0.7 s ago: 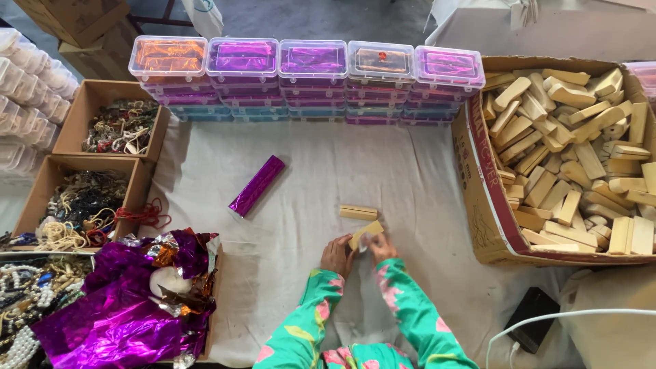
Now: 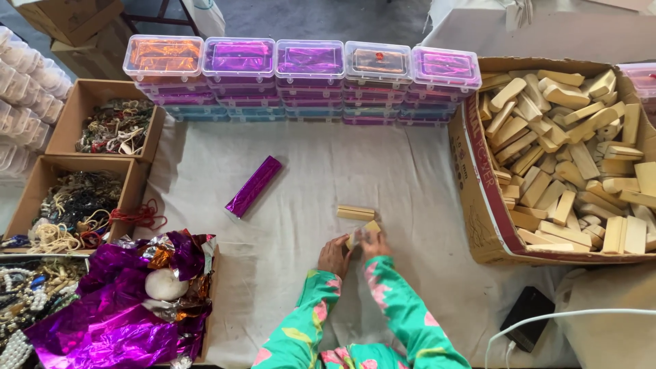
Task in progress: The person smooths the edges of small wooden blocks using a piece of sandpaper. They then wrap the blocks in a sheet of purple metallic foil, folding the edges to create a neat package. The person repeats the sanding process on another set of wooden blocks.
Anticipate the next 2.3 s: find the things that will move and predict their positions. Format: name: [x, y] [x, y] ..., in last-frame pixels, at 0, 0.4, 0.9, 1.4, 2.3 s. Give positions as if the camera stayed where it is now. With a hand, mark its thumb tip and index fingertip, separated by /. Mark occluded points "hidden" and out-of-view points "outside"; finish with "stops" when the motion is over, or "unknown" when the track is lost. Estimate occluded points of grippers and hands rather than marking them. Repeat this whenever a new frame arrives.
small piece of sandpaper: [360, 238] [370, 229] [365, 237] [379, 230] [358, 233]
right hand: [367, 249]/[357, 232] [379, 240]/[365, 225] [374, 244]/[364, 231] [388, 241]/[378, 225] [369, 244]/[354, 233]

